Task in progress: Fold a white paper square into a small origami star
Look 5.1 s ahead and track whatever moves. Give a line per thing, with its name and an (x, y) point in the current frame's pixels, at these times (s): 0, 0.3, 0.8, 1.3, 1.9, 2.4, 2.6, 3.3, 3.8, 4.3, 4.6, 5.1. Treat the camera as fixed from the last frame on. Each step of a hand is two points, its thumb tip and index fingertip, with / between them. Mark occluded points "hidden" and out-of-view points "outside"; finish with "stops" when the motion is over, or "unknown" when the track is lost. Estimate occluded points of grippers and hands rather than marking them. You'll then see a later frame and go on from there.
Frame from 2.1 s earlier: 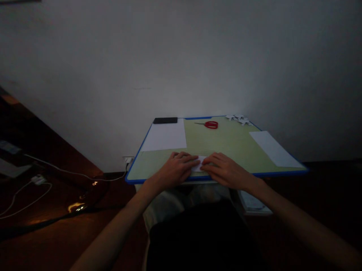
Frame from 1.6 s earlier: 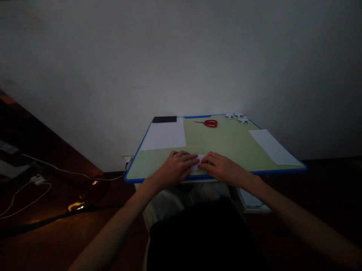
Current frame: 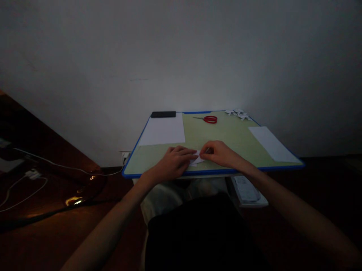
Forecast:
folded white origami paper: (197, 158) (196, 158) (197, 157) (196, 156) (194, 159) (194, 159) (194, 159) (200, 149) (202, 156) (202, 169) stops
left hand: (189, 163)/(199, 158) (189, 163)/(199, 159) (189, 162)/(199, 161) (194, 164)/(196, 164) (187, 164)/(190, 165) (187, 160)/(190, 160) (186, 158)/(188, 157) (197, 151)/(198, 148) (199, 155)/(200, 153) (203, 167)/(196, 163) (208, 176)/(196, 155) (203, 168)/(193, 152)
right hand: (201, 156)/(200, 157) (201, 156)/(200, 157) (202, 155)/(201, 156) (202, 155)/(200, 155) (203, 156)/(195, 155) (201, 160)/(196, 158) (198, 164)/(196, 160) (205, 158)/(205, 145) (206, 167)/(209, 155) (218, 166)/(213, 156) (219, 166)/(218, 158) (222, 175)/(211, 163)

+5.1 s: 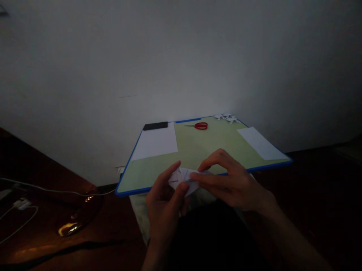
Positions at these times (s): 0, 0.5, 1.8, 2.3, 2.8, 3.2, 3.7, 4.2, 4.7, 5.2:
left hand: (188, 180)/(179, 165) (185, 176)/(177, 165) (188, 179)/(185, 167) (192, 175)/(184, 165) (184, 172)/(176, 162) stops
right hand: (205, 185)/(189, 177) (204, 176)/(199, 169) (207, 174)/(207, 175) (208, 171)/(208, 175) (208, 176)/(200, 169) (206, 176)/(199, 171) (209, 178)/(200, 174) (204, 174)/(204, 166) (205, 170)/(205, 173) (208, 166)/(208, 177)

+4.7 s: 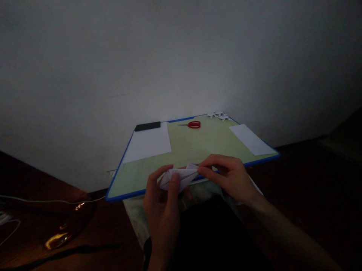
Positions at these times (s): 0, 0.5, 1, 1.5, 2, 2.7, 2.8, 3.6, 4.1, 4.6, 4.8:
folded white origami paper: (179, 177) (179, 178) (180, 179) (179, 179) (179, 180) (181, 180) (181, 180) (181, 180) (182, 181) (184, 181) (187, 177)
left hand: (178, 173)/(171, 167) (177, 174)/(169, 167) (178, 175)/(171, 167) (174, 174)/(170, 165) (175, 173)/(170, 166) (173, 174)/(172, 168) (174, 174)/(173, 168) (173, 175)/(172, 168) (175, 175)/(176, 169) (183, 177)/(180, 173) (190, 180)/(177, 169)
right hand: (198, 170)/(198, 173) (201, 166)/(201, 176) (200, 173)/(200, 174) (202, 176)/(198, 173) (206, 180)/(197, 177) (200, 174)/(203, 178) (200, 173)/(203, 178) (201, 172)/(201, 179) (201, 173)/(199, 167) (188, 178)/(186, 176) (192, 174)/(195, 174)

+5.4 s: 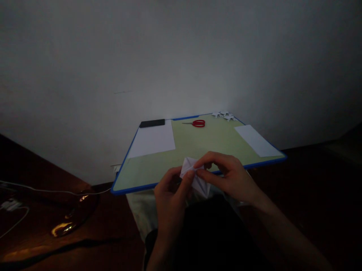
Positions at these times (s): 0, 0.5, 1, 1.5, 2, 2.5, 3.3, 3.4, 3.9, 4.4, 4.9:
folded white origami paper: (195, 176) (194, 178) (194, 179) (194, 180) (195, 180) (196, 181) (195, 178) (196, 179) (192, 177) (185, 174) (186, 177)
left hand: (193, 171)/(192, 171) (193, 171)/(191, 173) (193, 172)/(191, 173) (194, 172)/(194, 179) (193, 173)/(194, 178) (192, 173)/(193, 180) (192, 172)/(193, 177) (194, 174)/(194, 176) (189, 169)/(190, 175) (181, 170)/(184, 176) (183, 172)/(188, 176)
right hand: (197, 171)/(195, 169) (196, 172)/(195, 171) (197, 172)/(195, 171) (196, 173)/(196, 159) (197, 172)/(200, 173) (198, 169)/(202, 174) (197, 169)/(199, 171) (198, 168)/(200, 172) (198, 167)/(197, 168) (194, 174)/(192, 171) (198, 172)/(195, 178)

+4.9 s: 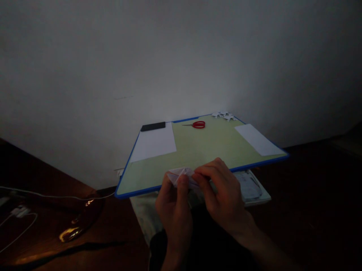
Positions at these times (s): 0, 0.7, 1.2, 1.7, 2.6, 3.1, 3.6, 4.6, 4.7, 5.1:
folded white origami paper: (186, 179) (185, 178) (182, 178) (185, 183) (186, 188) (189, 185) (181, 180) (191, 158) (190, 157) (186, 158)
left hand: (183, 174)/(188, 178) (181, 172)/(183, 175) (175, 172)/(178, 174) (179, 183)/(182, 186) (181, 189)/(180, 189) (187, 179)/(185, 181) (177, 170)/(178, 180) (191, 154)/(187, 157) (190, 154)/(185, 157) (191, 154)/(190, 155)
right hand: (198, 175)/(194, 181) (193, 180)/(194, 181) (199, 176)/(198, 167) (197, 190)/(199, 172) (204, 190)/(202, 181) (203, 180)/(202, 180) (188, 169)/(191, 172) (194, 151)/(196, 151) (193, 152)/(195, 143) (194, 151)/(195, 151)

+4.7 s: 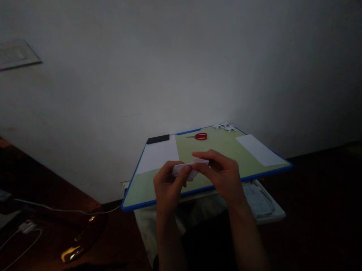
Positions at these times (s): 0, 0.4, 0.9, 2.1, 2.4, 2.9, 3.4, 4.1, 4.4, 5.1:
folded white origami paper: (190, 169) (186, 170) (184, 171) (188, 159) (186, 160) (184, 167) (183, 166) (183, 164) (184, 164) (190, 162)
left hand: (190, 166)/(186, 169) (191, 166)/(190, 167) (188, 167)/(188, 167) (185, 168)/(177, 151) (183, 165)/(178, 152) (179, 163)/(176, 153) (179, 163)/(178, 157) (180, 162)/(179, 156) (181, 162)/(180, 156) (193, 172)/(185, 153)
right hand: (192, 164)/(193, 157) (193, 164)/(194, 163) (191, 165)/(189, 165) (193, 161)/(203, 142) (192, 168)/(192, 152) (189, 180)/(190, 176) (186, 176)/(188, 180) (186, 171)/(188, 176) (187, 170)/(189, 175) (193, 167)/(190, 156)

